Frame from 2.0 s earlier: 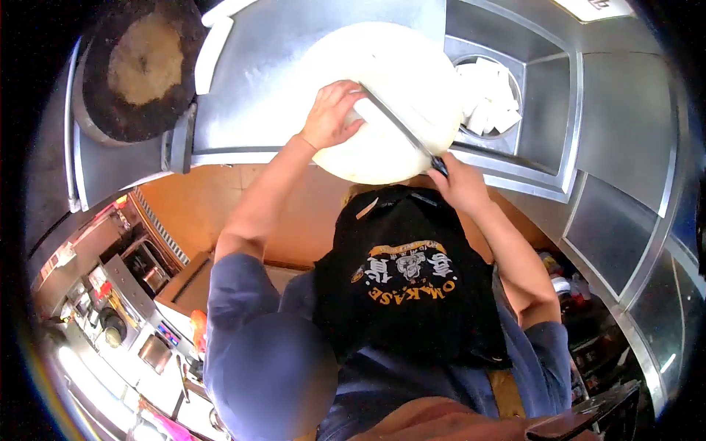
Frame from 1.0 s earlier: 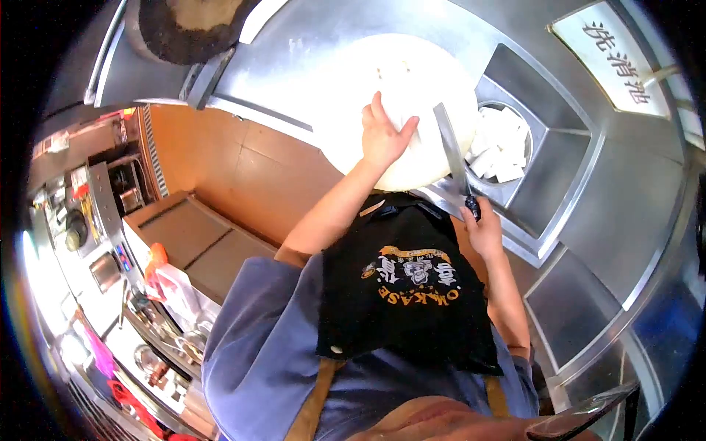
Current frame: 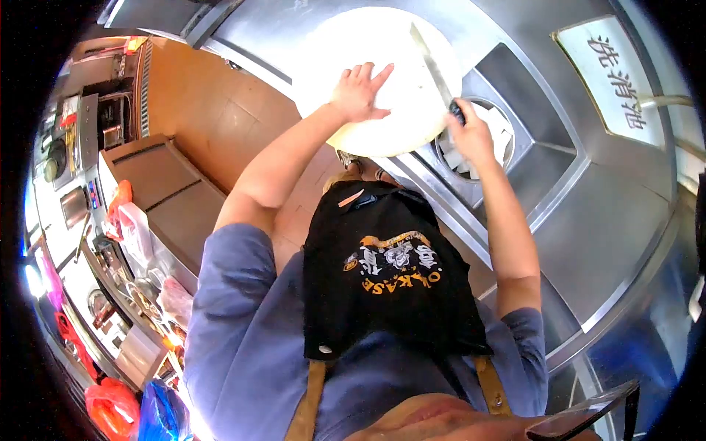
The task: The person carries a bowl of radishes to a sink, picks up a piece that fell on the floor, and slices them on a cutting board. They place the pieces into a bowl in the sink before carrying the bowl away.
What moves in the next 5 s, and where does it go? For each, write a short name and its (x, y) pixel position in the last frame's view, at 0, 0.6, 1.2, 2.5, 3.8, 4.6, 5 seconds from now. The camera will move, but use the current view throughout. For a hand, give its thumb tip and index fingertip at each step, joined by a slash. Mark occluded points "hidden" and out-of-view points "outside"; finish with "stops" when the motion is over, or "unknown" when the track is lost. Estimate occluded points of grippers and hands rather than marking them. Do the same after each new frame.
cleaver with dark handle: (435, 72) (402, 71) (407, 74) (489, 119) hidden hidden (373, 57)
peeled white radish: (390, 90) (380, 86) (381, 85) (367, 95) stops
left hand: (387, 112)/(390, 64) (384, 109)/(361, 63) (383, 112)/(360, 67) (340, 208)/(341, 209) (248, 374)/(252, 369) (347, 291)/(355, 289) (305, 250)/(307, 250)
right hand: (447, 115)/(455, 103) (416, 112)/(425, 99) (414, 109)/(424, 105) (478, 161)/(488, 151) (419, 163)/(430, 166) (272, 332)/(263, 328) (419, 137)/(422, 139)

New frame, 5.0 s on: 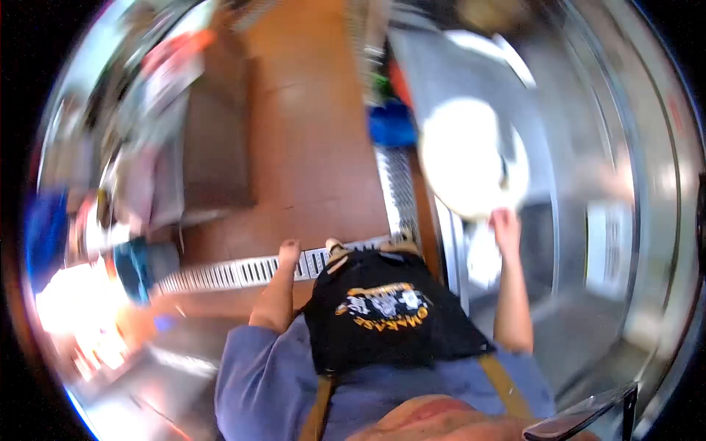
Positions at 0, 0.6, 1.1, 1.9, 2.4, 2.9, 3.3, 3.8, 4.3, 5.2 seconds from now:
cleaver with dark handle: (504, 149) (515, 139) (501, 137) (490, 169) (496, 211) (516, 253) (520, 274) (506, 269) (534, 226) (513, 158)
peeled white radish: (469, 154) (466, 162) (457, 162) (453, 164) (480, 178) (506, 229) (489, 247) hidden hidden hidden
peeled white radish: (474, 44) (474, 44) (474, 44) (474, 44) (474, 44) (474, 44) (474, 44) (474, 44) (477, 62) (490, 171)
left hand: (299, 239)/(298, 242) (463, 174)/(469, 143) (454, 171)/(456, 137) (454, 169)/(464, 139) (485, 179)/(496, 150) (510, 241)/(518, 215) (491, 263)/(491, 245) (517, 142)/(519, 135) (478, 67)/(470, 51) (487, 165)/(495, 154)
right hand: (491, 213)/(488, 217) (505, 179)/(511, 165) (488, 184)/(494, 181) (473, 188)/(476, 190) (471, 233)/(464, 230) (492, 266)/(486, 263) (494, 282)/(489, 282) (501, 291)/(499, 291) (508, 255)/(507, 256) (502, 193)/(502, 193)

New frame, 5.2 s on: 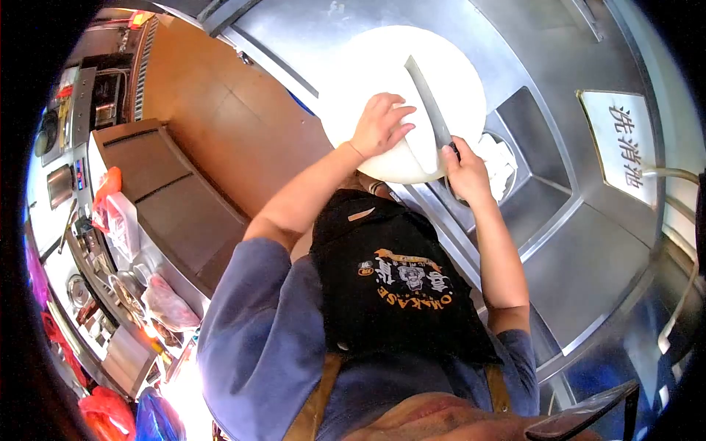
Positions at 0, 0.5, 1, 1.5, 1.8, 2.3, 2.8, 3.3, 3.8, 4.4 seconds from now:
cleaver with dark handle: (431, 109) (431, 107) (416, 78) (410, 72) (410, 69) (412, 69) (422, 84) (424, 93) (431, 135) (489, 196)
peeled white radish: (416, 132) (421, 129) (419, 124) (418, 129) (420, 132) (421, 135) (422, 134) (423, 134) (420, 131) (430, 112)
left hand: (410, 122)/(411, 104) (415, 108)/(418, 103) (414, 110)/(417, 103) (414, 108)/(417, 102) (413, 108)/(417, 102) (416, 108)/(420, 101) (420, 108)/(423, 104) (419, 111)/(423, 107) (411, 114)/(416, 108) (406, 118)/(434, 101)
right hand: (446, 149)/(450, 140) (449, 156)/(454, 148) (432, 119)/(440, 127) (421, 111)/(431, 117) (420, 106)/(431, 113) (421, 109)/(431, 116) (434, 120)/(446, 129) (435, 133)/(446, 141) (437, 174)/(446, 179) (467, 234)/(472, 235)

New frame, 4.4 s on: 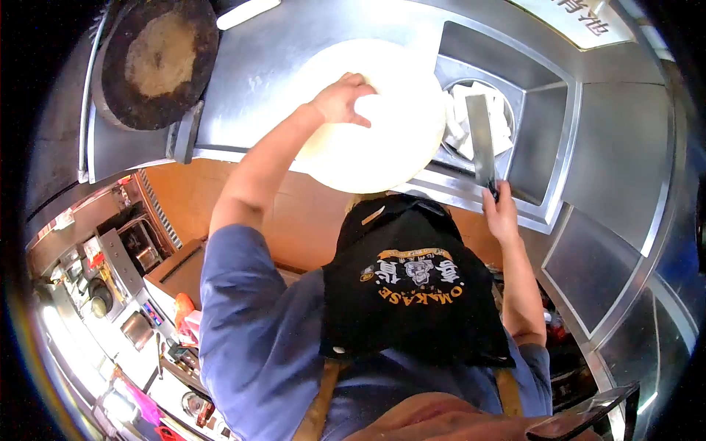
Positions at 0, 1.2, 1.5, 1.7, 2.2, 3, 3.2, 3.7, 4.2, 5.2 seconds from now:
cleaver with dark handle: (482, 143) (359, 125) (366, 131) (442, 121) (548, 184) (549, 172) (548, 181) (540, 185) (493, 137) (407, 107)
peeled white radish: (377, 110) (340, 142) (343, 142) (360, 156) (479, 99) (465, 108) (523, 120) (510, 122) hidden hidden
peeled white radish: (247, 11) (247, 11) (247, 11) (247, 11) (247, 11) (247, 11) (247, 11) (247, 11) (247, 12) (363, 126)
left hand: (361, 130)/(374, 99) (339, 162)/(323, 138) (344, 159)/(331, 132) (366, 171)/(361, 140) (483, 108)/(485, 93) (456, 122)/(470, 93) (509, 122)/(526, 111) (510, 127)/(517, 116) (284, 5)/outside (354, 145)/(372, 132)
right hand: (483, 191)/(490, 188) (365, 146)/(377, 139) (372, 154)/(384, 147) (441, 169)/(446, 164) (531, 210)/(528, 210) (535, 198)/(530, 200) (532, 206)/(528, 208) (525, 210)/(521, 209) (477, 177)/(475, 175) (421, 152)/(423, 137)

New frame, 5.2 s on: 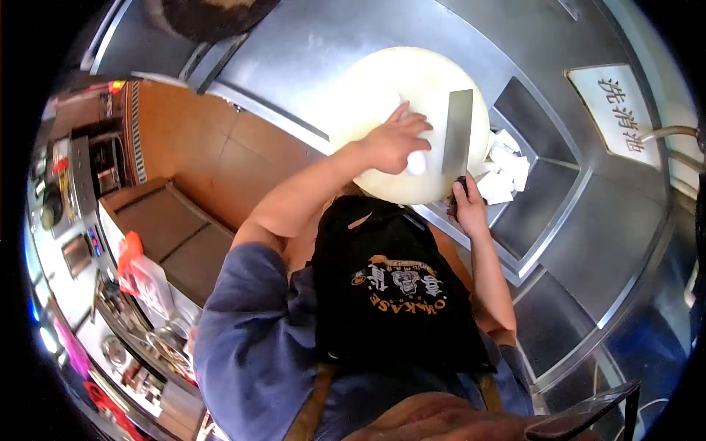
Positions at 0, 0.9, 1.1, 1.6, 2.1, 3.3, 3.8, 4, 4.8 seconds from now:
cleaver with dark handle: (457, 139) (415, 120) (412, 120) (400, 104) (391, 98) (387, 92) (391, 96) (403, 110) (410, 152)
peeled white radish: (411, 138) (404, 134) (406, 141) (404, 141) (395, 138) (391, 140) (399, 146) stops
left hand: (401, 153)/(422, 149) (401, 132)/(404, 127) (400, 133)/(401, 128) (398, 136)/(402, 132) (396, 134)/(400, 129) (393, 138)/(397, 129) stops
right hand: (454, 184)/(457, 171) (431, 169)/(438, 161) (428, 167)/(437, 164) (416, 144)/(426, 145) (406, 138)/(417, 140) (398, 130)/(411, 133) (399, 135)/(413, 134) (413, 147)/(428, 148) (419, 200)/(434, 202)

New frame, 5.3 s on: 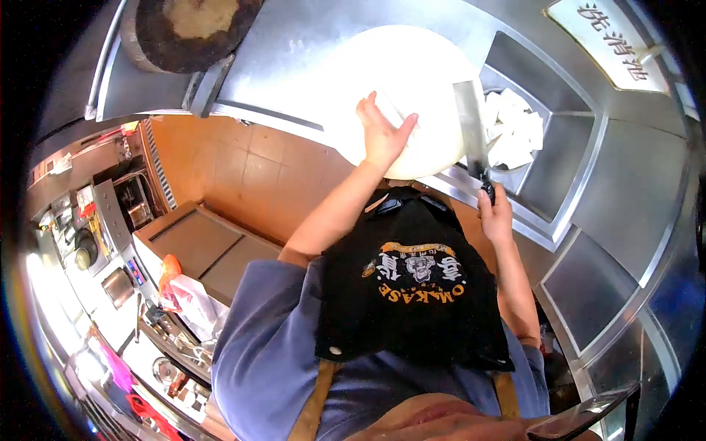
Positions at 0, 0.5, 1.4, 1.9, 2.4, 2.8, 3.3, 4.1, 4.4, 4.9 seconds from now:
cleaver with dark handle: (472, 135) (482, 114) (401, 90) (398, 92) (392, 41) stops
peeled white radish: (392, 116) (405, 97) (379, 123) (383, 120) (377, 104) (396, 128) (512, 140) (494, 149) stops
left hand: (414, 118)/(376, 95) (402, 112)/(395, 67) (369, 141)/(354, 111) (373, 140)/(361, 104) (372, 118)/(357, 97) (398, 131)/(394, 112) (516, 146)/(508, 135) (468, 113)/(459, 118) (467, 99)/(459, 103) (458, 99)/(459, 109)
right hand: (477, 191)/(482, 187) (493, 164)/(495, 161) (423, 150)/(431, 132) (416, 135)/(421, 119) (426, 105)/(390, 83) (422, 130)/(411, 107) (516, 147)/(525, 135) (524, 150)/(533, 153) (533, 156)/(530, 159) (543, 145)/(536, 143)

